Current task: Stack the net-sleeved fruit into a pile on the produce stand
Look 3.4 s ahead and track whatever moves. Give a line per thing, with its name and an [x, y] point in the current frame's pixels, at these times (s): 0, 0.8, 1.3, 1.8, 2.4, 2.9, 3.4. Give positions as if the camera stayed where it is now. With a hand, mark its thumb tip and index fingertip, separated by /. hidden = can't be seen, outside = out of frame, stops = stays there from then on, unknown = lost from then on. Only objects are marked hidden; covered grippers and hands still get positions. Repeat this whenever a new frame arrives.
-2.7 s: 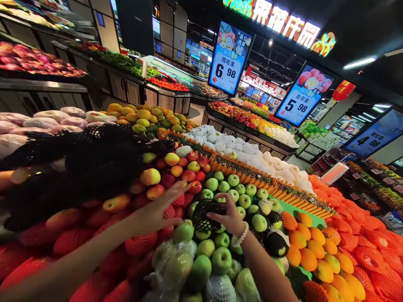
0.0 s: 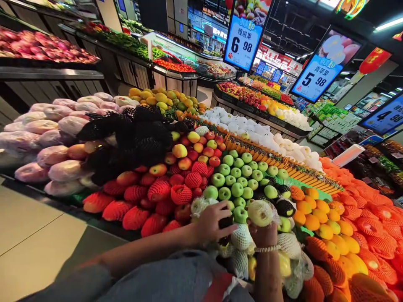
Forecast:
green apple in clear wrap: [260, 212] [227, 175] [226, 189] stops
left hand: [235, 225]/[227, 221] [222, 182]/[228, 169] [220, 195]/[227, 180] [220, 187]/[219, 171] [197, 195]/[197, 187] stops
right hand: [251, 215]/[252, 202] [265, 232]/[252, 225] [245, 219]/[248, 216] [266, 189]/[274, 190] [264, 170]/[276, 172] [264, 178]/[267, 177] [261, 190]/[266, 182]

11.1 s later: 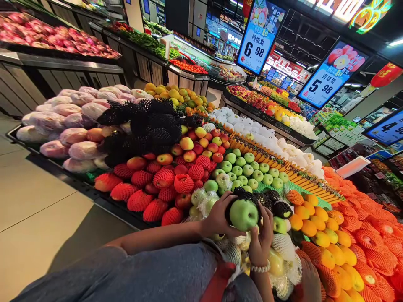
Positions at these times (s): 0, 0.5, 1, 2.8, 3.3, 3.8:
black foam net sleeve: [242, 198] [234, 203] [168, 165] hidden hidden hidden
green apple: [244, 214] [256, 220] [267, 186] [264, 187] stops
left hand: [243, 238]/[239, 200] [230, 204]/[232, 202] [162, 161]/[159, 159] unknown
right hand: [249, 221]/[257, 205] [265, 225]/[259, 206] [260, 186]/[270, 180] [273, 219]/[280, 215] [288, 216]/[286, 214] [277, 210]/[287, 206]

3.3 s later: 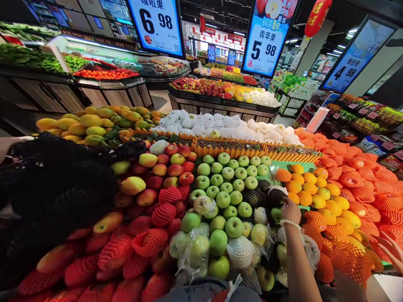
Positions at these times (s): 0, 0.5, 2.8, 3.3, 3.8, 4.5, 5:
black foam net sleeve: [264, 187] [264, 187] hidden [265, 179] [231, 229] [230, 236] [232, 240]
green apple: hidden hidden hidden [266, 180] [230, 231] [232, 242] [234, 244]
right hand: [285, 203]/[282, 200] [272, 202]/[280, 192] unknown

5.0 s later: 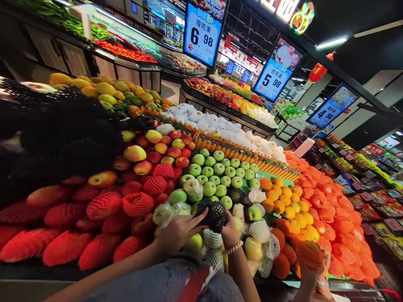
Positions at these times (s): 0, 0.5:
black foam net sleeve: [213, 215] [174, 184]
green apple: [215, 216] [237, 205]
left hand: [202, 223]/[209, 210] [150, 189]/[154, 184]
right hand: [210, 221]/[215, 207] [235, 208]/[240, 201]

